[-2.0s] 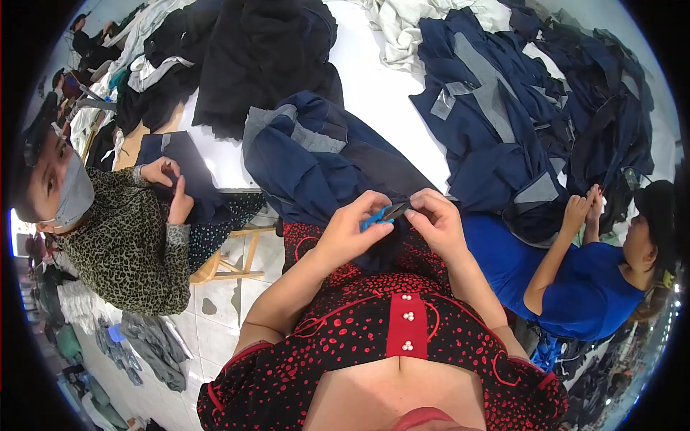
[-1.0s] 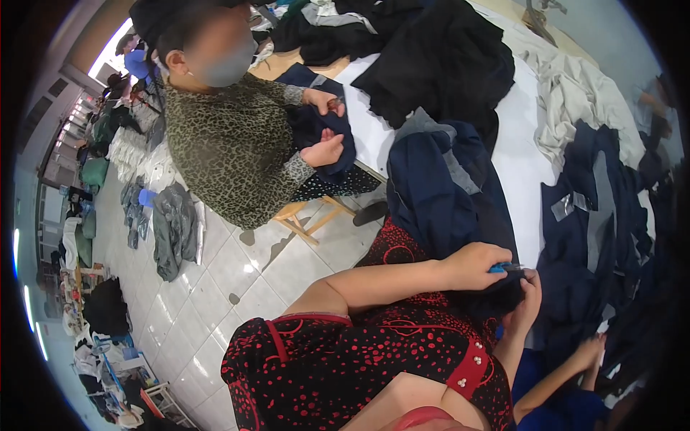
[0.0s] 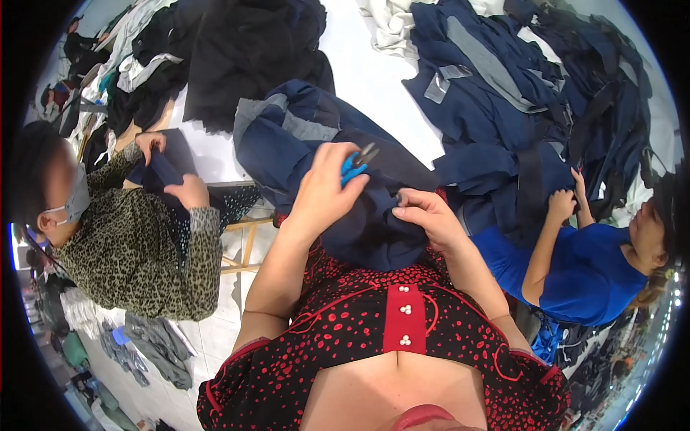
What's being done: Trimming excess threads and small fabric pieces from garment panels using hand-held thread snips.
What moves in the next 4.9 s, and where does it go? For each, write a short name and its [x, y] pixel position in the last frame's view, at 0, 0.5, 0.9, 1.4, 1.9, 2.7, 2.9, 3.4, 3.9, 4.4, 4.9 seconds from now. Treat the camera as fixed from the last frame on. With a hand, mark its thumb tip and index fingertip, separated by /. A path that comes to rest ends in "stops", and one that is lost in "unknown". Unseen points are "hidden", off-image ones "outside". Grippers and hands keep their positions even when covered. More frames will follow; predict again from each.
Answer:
blue-handled thread snips: [356, 164] [384, 205] [384, 204] [386, 202] [385, 200] [387, 202] [370, 211] [348, 179] [353, 180] [361, 188] [378, 202]
left hand: [362, 178]/[357, 153] [389, 221]/[384, 193] [389, 219]/[384, 191] [385, 212]/[388, 197] [383, 210]/[388, 196] [384, 212]/[386, 197] [369, 192]/[384, 194] [368, 196]/[373, 184] [373, 190]/[372, 187] [381, 195]/[371, 182] [398, 212]/[391, 200]
right hand: [396, 212]/[402, 219] [408, 194]/[409, 196] [405, 198]/[406, 198] [403, 202]/[405, 200] [403, 203]/[406, 202] [404, 206]/[408, 204] [402, 207]/[407, 202] [410, 209]/[413, 202] [421, 206]/[418, 198] [418, 200]/[413, 189] [427, 188]/[424, 168]

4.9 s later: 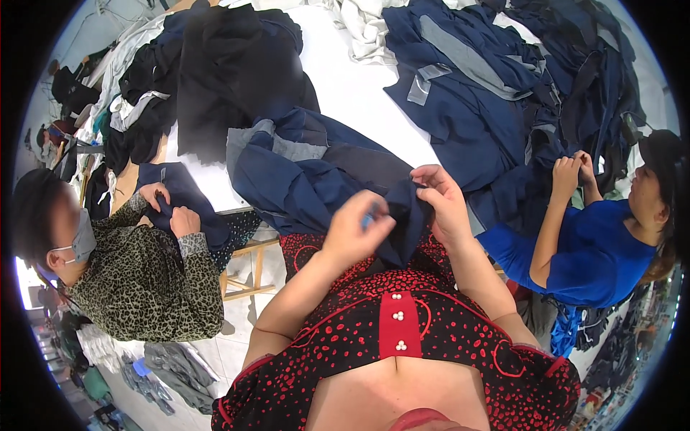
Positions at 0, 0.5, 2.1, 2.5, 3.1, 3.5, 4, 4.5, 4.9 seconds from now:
blue-handled thread snips: [370, 215] [355, 204] [327, 191] [333, 203] [338, 187] [370, 225] stops
navy garment with grey interfacing: [321, 176] [336, 180] [327, 173] [323, 171] [317, 174] stops
left hand: [390, 223]/[382, 212] [374, 218]/[376, 211] [358, 202]/[360, 194] [357, 210]/[356, 183] [353, 198]/[342, 169] [374, 237]/[371, 211] stops
right hand: [417, 195]/[411, 176] [436, 175]/[421, 171] [417, 197]/[415, 196] [406, 210]/[403, 206] [396, 216]/[393, 213] [397, 209]/[394, 207] [394, 214]/[392, 214] stops

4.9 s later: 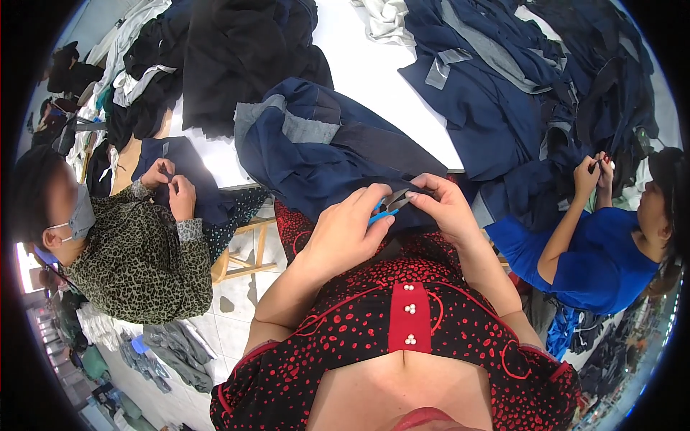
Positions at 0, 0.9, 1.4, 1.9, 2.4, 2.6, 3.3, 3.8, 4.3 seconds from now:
blue-handled thread snips: [385, 208] [389, 205] [381, 189] [387, 198] [374, 189] [379, 201] [372, 188] [373, 189] [361, 193]
left hand: [388, 220]/[387, 196] [392, 218]/[391, 188] [395, 210]/[408, 193] [400, 224]/[400, 215] [392, 201]/[396, 197] [394, 212]/[404, 197] [388, 197]/[377, 185] [386, 195]/[381, 185] [384, 200]/[379, 198]
right hand: [410, 197]/[406, 196] [416, 193]/[414, 186] [417, 224]/[411, 218] [423, 223]/[418, 217] [391, 214]/[400, 198] [399, 210]/[391, 194] [409, 191]/[395, 179] [410, 198]/[395, 182] [421, 198]/[405, 198]

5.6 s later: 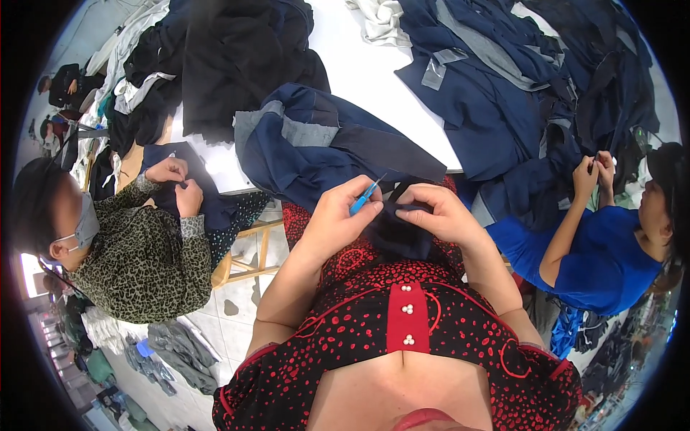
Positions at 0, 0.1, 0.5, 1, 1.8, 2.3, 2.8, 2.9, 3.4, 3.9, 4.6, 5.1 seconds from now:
blue-handled thread snips: [364, 197] [357, 195] [361, 203] [369, 205] [379, 207] stops
left hand: [378, 207]/[374, 204] [377, 205]/[375, 198] [380, 207]/[380, 197] [372, 219]/[368, 182] [384, 222]/[379, 191] [384, 223]/[381, 189] [383, 221]/[380, 188] [383, 220]/[380, 188] [384, 222]/[382, 194] [383, 218]/[382, 195] [387, 222]/[381, 192] [390, 221]/[387, 193]
right hand: [402, 215]/[402, 211] [401, 222]/[398, 219] [395, 228]/[390, 221] [405, 191]/[400, 186] [407, 194]/[406, 188] [410, 189]/[406, 187] [405, 192]/[406, 186] stops

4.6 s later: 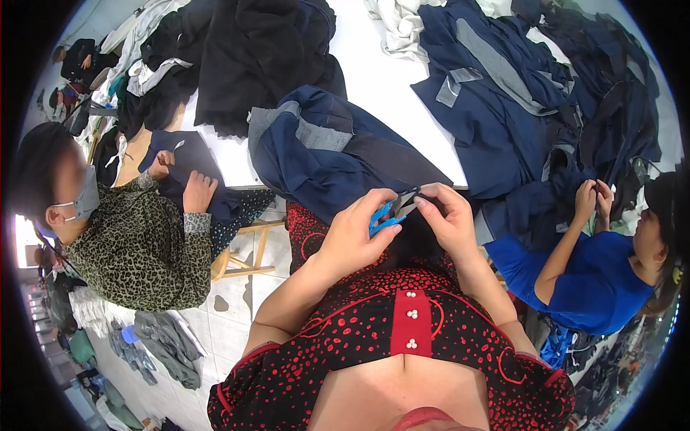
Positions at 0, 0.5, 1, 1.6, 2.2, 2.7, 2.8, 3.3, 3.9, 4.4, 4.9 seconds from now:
blue-handled thread snips: [389, 214] [392, 214] [391, 208] [374, 198] [385, 201] [369, 184] [369, 184] [377, 194] [368, 191] [345, 193] [337, 201]
navy garment with grey interfacing: [341, 158] [340, 158] [341, 159] [336, 160] [333, 160] [331, 159] [332, 158] [331, 158] [331, 159] [331, 156] [320, 157]
left hand: [396, 228]/[393, 199] [399, 228]/[398, 201] [393, 221]/[395, 198] [396, 210]/[391, 209] [399, 210]/[393, 209] [393, 197]/[392, 194] [390, 197]/[390, 193] [398, 207]/[404, 179] [392, 202]/[395, 166] [372, 204]/[377, 166] [362, 210]/[365, 175]
right hand: [418, 203]/[418, 197] [418, 205]/[418, 198] [416, 206]/[415, 198] [412, 213]/[412, 208] [409, 216]/[409, 209] [414, 209]/[411, 203] [413, 208]/[410, 203] [410, 209]/[409, 203] [411, 210]/[411, 209] [388, 221]/[373, 205] [388, 210]/[383, 187]

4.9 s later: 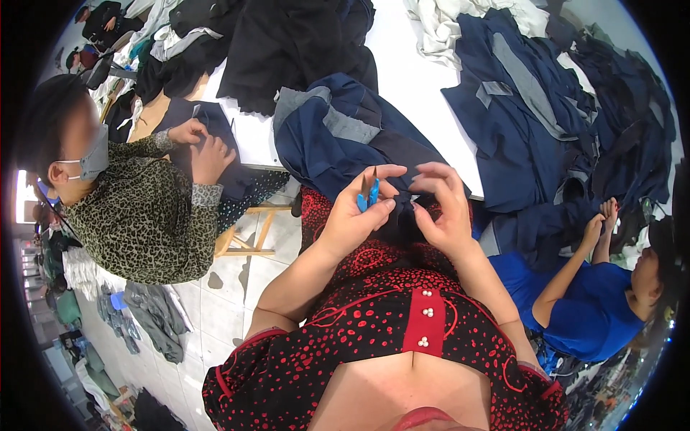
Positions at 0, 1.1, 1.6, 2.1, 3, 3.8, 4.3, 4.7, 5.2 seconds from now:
blue-handled thread snips: [368, 194] [343, 177] [392, 202] [385, 186] [381, 183] [396, 189] [405, 200] [396, 201] [366, 176]
navy garment with grey interfacing: [356, 148] [352, 154] [361, 154] [363, 154] [362, 157] [365, 158] stops
left hand: [392, 207]/[400, 173] [360, 185]/[359, 185] [409, 214]/[408, 206] [404, 194]/[399, 194] [404, 199]/[401, 191] [414, 207]/[411, 203] [417, 209]/[415, 199] [417, 213]/[404, 202] [385, 191]/[382, 187]
right hand: [415, 210]/[414, 187] [421, 183]/[422, 188] [419, 223]/[422, 216] [418, 226]/[422, 222] [416, 228]/[425, 225] [423, 223]/[429, 219] [414, 225]/[422, 218] [422, 208]/[427, 206] [420, 213]/[419, 207]

